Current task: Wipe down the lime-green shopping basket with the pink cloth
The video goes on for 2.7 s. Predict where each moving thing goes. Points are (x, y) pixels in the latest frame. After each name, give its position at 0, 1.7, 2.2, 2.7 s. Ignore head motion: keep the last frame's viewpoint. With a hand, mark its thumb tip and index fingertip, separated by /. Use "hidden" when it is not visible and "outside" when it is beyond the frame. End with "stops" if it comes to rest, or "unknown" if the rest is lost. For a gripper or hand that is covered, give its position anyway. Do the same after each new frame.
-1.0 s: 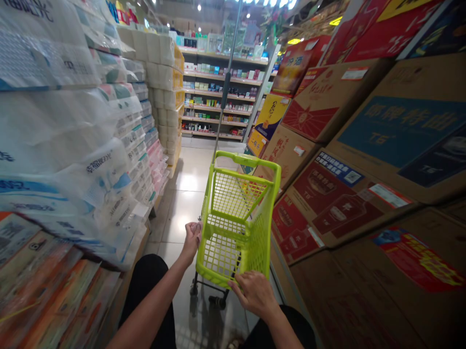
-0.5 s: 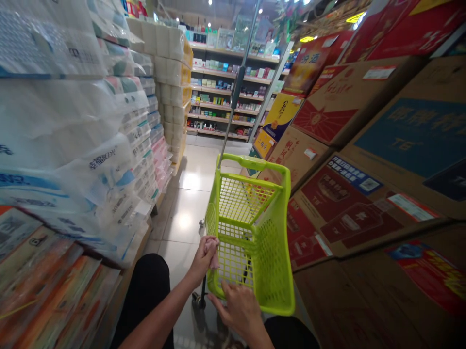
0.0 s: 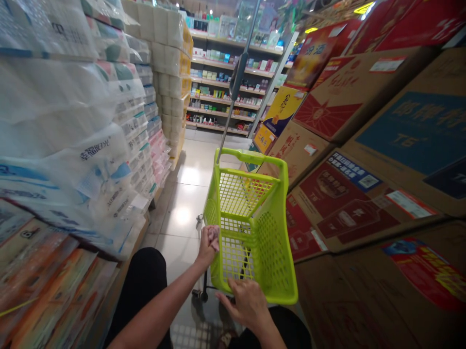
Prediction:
lime-green wheeled shopping basket: (249, 227) (248, 237) stops
pink cloth: (213, 238) hidden (209, 256) (205, 268)
right hand: (219, 292)/(229, 292) (217, 307)/(226, 303) (217, 312)/(229, 308) (214, 305)/(222, 297)

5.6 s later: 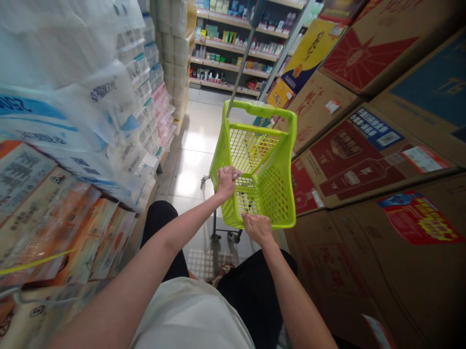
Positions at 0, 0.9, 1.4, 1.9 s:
lime-green wheeled shopping basket: (255, 170) (257, 181) (261, 184) (263, 192)
pink cloth: (233, 174) (237, 201) (233, 162) (232, 164)
left hand: (234, 176)/(238, 173) (235, 201)/(239, 192) (238, 167)/(239, 162) (233, 168)/(238, 164)
right hand: (242, 213)/(244, 221) (229, 221)/(235, 221) (235, 223)/(242, 222) (241, 229)/(247, 225)

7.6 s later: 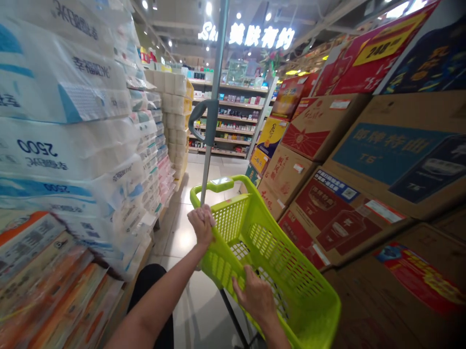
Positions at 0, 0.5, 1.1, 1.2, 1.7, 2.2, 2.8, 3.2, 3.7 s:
lime-green wheeled shopping basket: (255, 260) (257, 261) (256, 259) (254, 259) (253, 260) (248, 243) (244, 240) (251, 240) (259, 240)
pink cloth: (206, 214) (196, 215) (193, 214) (192, 213) (208, 226) (203, 219) (189, 210) (189, 206) (204, 205)
left hand: (204, 216)/(201, 217) (197, 213)/(195, 213) (195, 215)/(194, 215) (194, 213)/(193, 213) (209, 224)/(210, 221) (201, 218)/(201, 215) (188, 208)/(188, 209) (189, 206)/(189, 208) (202, 201)/(203, 204)
right hand: (237, 279)/(242, 277) (243, 281)/(250, 277) (245, 277)/(253, 273) (245, 277)/(253, 274) (243, 278)/(249, 273) (251, 261)/(257, 262) (244, 246)/(246, 249) (223, 236)/(221, 245) (243, 244)/(242, 255)

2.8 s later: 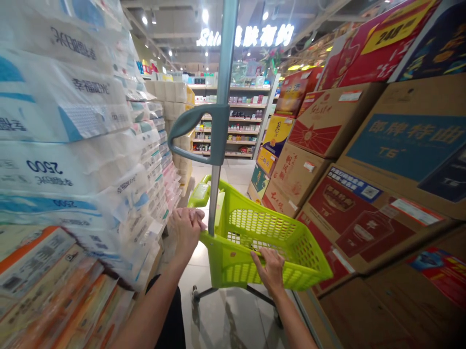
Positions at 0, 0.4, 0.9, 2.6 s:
lime-green wheeled shopping basket: (255, 244) (262, 246) (271, 245) (262, 240)
pink cloth: (195, 216) (194, 212) (210, 210) (226, 226)
left hand: (193, 214)/(194, 215) (194, 212)/(195, 214) (208, 206)/(209, 209) (216, 219)/(218, 219)
right hand: (255, 251)/(258, 254) (232, 242)/(230, 251) (253, 250)/(254, 262) (284, 264)/(293, 283)

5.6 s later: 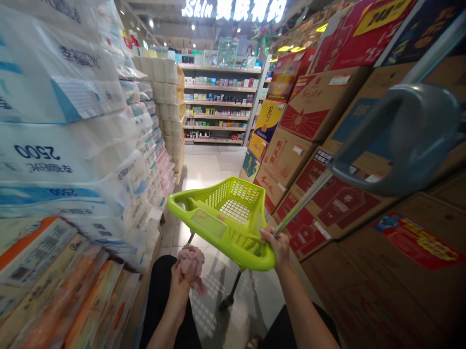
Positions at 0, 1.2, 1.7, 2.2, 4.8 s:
lime-green wheeled shopping basket: (227, 215) (253, 211) (251, 210) (251, 214) (248, 230)
pink cloth: (191, 264) (265, 240) (255, 272) hidden (290, 233)
left hand: (195, 263)/(192, 260) (268, 254)/(264, 260) (260, 272)/(257, 263) unknown
right hand: (261, 230)/(267, 243) (281, 231)/(284, 244) (282, 230)/(285, 245) (282, 231)/(286, 245) (324, 228)/(331, 225)

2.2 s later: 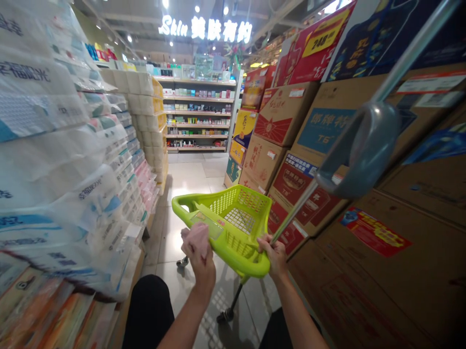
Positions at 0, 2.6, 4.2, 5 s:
lime-green wheeled shopping basket: (229, 223) (227, 240) (225, 235) (226, 219)
pink cloth: hidden (264, 240) (234, 254) (240, 228)
right hand: (258, 238)/(264, 252) (295, 231)/(302, 227) (291, 224)/(296, 226) (284, 213)/(290, 215)

